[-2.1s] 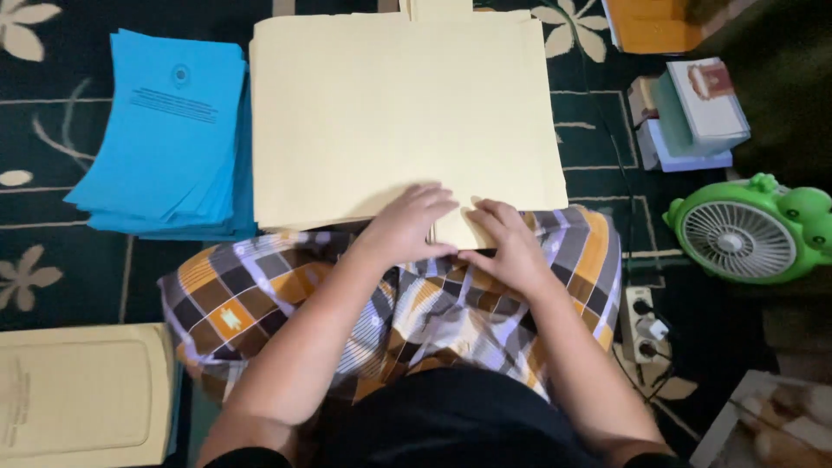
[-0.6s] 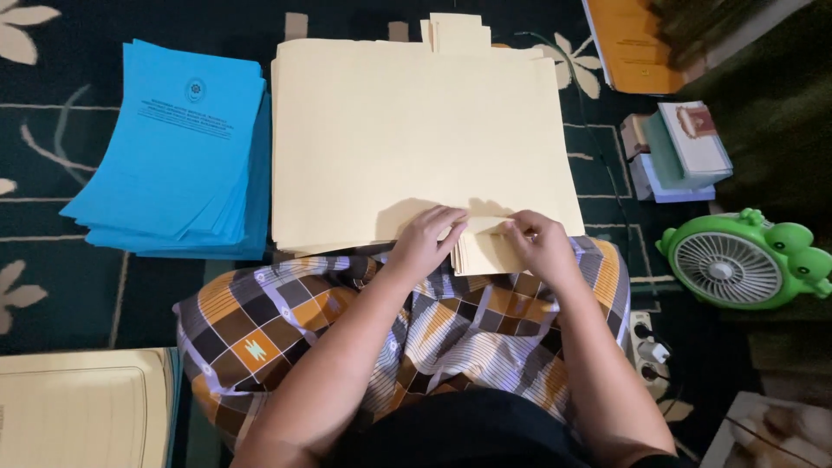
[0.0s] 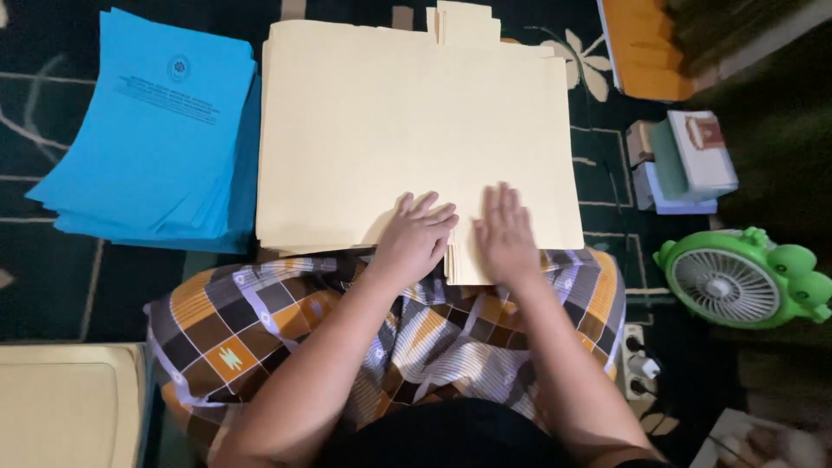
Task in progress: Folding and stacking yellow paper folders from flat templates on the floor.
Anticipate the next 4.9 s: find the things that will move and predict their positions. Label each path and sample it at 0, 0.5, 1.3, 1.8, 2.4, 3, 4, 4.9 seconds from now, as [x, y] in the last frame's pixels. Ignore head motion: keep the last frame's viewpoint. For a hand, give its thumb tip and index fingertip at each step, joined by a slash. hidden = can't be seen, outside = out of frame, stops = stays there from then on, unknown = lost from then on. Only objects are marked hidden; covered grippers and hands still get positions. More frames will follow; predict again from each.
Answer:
yellow paper folder: [419, 140] [427, 137] [435, 144] [439, 148] [381, 127] [361, 124] [364, 135] [361, 131]
left hand: [444, 234]/[458, 223] [431, 232]/[455, 216] [467, 243]/[478, 219] [471, 231]/[484, 219] [439, 231]/[455, 213] [447, 244]/[486, 232] stops
right hand: [478, 216]/[489, 186] [487, 199]/[507, 171] [498, 192]/[520, 168] [572, 230]/[613, 208] [491, 231]/[492, 221] [487, 182]/[497, 155] [497, 99]/[511, 74] [486, 98]/[500, 76]

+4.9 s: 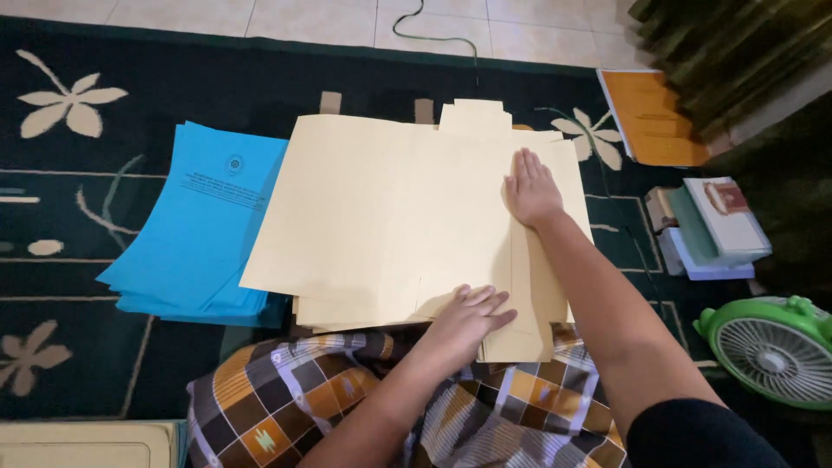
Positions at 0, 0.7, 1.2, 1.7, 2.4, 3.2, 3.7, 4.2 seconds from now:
yellow paper folder: [390, 214] [421, 227] [531, 288] [472, 229] [446, 251] [454, 260] [447, 257] [435, 258]
left hand: [478, 322]/[517, 314] [517, 318]/[533, 310] [462, 358]/[484, 353] [359, 236]/[368, 228] [404, 260]/[372, 228] [372, 255]/[353, 226] [374, 257]/[357, 228] [368, 253]/[357, 225]
right hand: [507, 176]/[518, 155] [627, 259]/[613, 242] [635, 273]/[651, 236] [582, 212]/[579, 201] [503, 221]/[516, 194] [516, 221]/[539, 196] [501, 238]/[520, 211] [434, 201]/[448, 169]

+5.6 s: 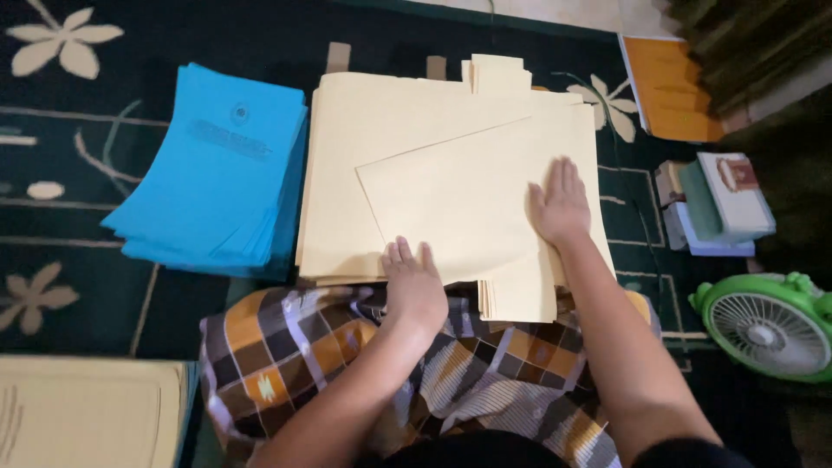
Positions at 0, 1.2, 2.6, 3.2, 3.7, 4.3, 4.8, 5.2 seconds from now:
yellow paper folder: [462, 204] [96, 340] [55, 406] [50, 407] [103, 394] stops
yellow paper folder: [410, 124] [410, 124] [410, 124] [410, 124] [410, 124] [410, 124] [483, 170] [476, 166]
left hand: [417, 279]/[423, 244] outside [182, 462]/[130, 467] [187, 460]/[135, 467] [205, 460]/outside [292, 316]/[300, 295] [491, 263]/[501, 232] [503, 269]/[499, 250]
right hand: [531, 185]/[557, 164] [295, 281]/[279, 260] [179, 318]/[173, 310] [182, 334]/[173, 305] [144, 342]/[123, 308] [542, 275]/[540, 257] [539, 293]/[541, 258] [549, 270]/[543, 262]

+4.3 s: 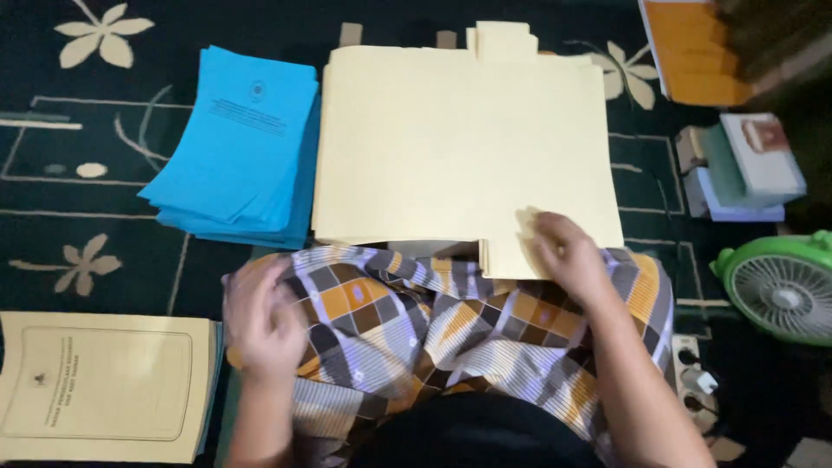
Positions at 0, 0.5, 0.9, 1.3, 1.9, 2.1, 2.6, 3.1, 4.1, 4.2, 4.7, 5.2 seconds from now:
yellow paper folder: [465, 146] [457, 148] [454, 148] [453, 153] [459, 156] [461, 156] [460, 158] [455, 158] [447, 153] [448, 150] [448, 162] [398, 159]
left hand: [280, 284]/[284, 262] [483, 232]/[492, 201] [498, 240]/[495, 221] [497, 223]/[505, 209] [477, 225]/[497, 212] [474, 222]/[494, 211] [465, 219]/[477, 182] [460, 221]/[475, 177] [496, 228]/[507, 207] [493, 230]/[511, 206] [477, 237]/[502, 220] [463, 242]/[498, 222]
right hand: [539, 243]/[536, 226] [535, 261]/[537, 226] [544, 237]/[539, 230] [536, 207]/[535, 201] [526, 208]/[533, 181] [494, 210]/[500, 184] [506, 203]/[514, 172] [493, 194]/[509, 164] [642, 199]/[636, 179] [648, 206]/[636, 189] [572, 239]/[579, 228] [516, 235]/[504, 216]

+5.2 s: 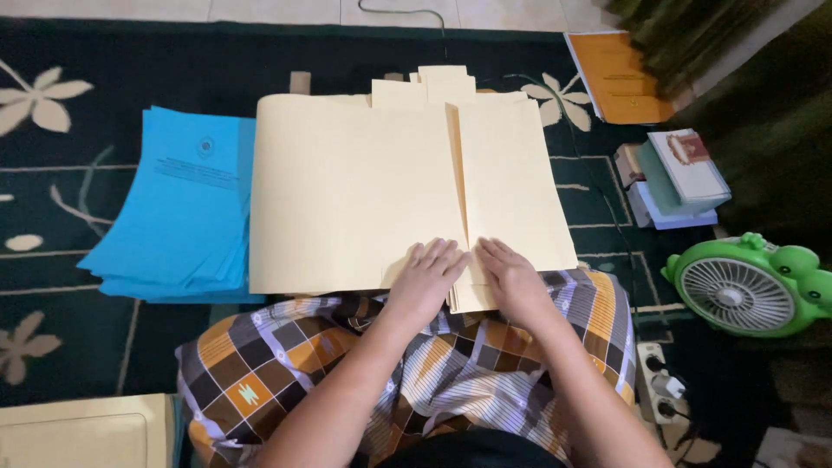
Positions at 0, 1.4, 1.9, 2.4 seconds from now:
right hand: [488, 269]/[475, 250] [450, 151]/[457, 126] [455, 180]/[463, 156] [440, 147]/[449, 126]

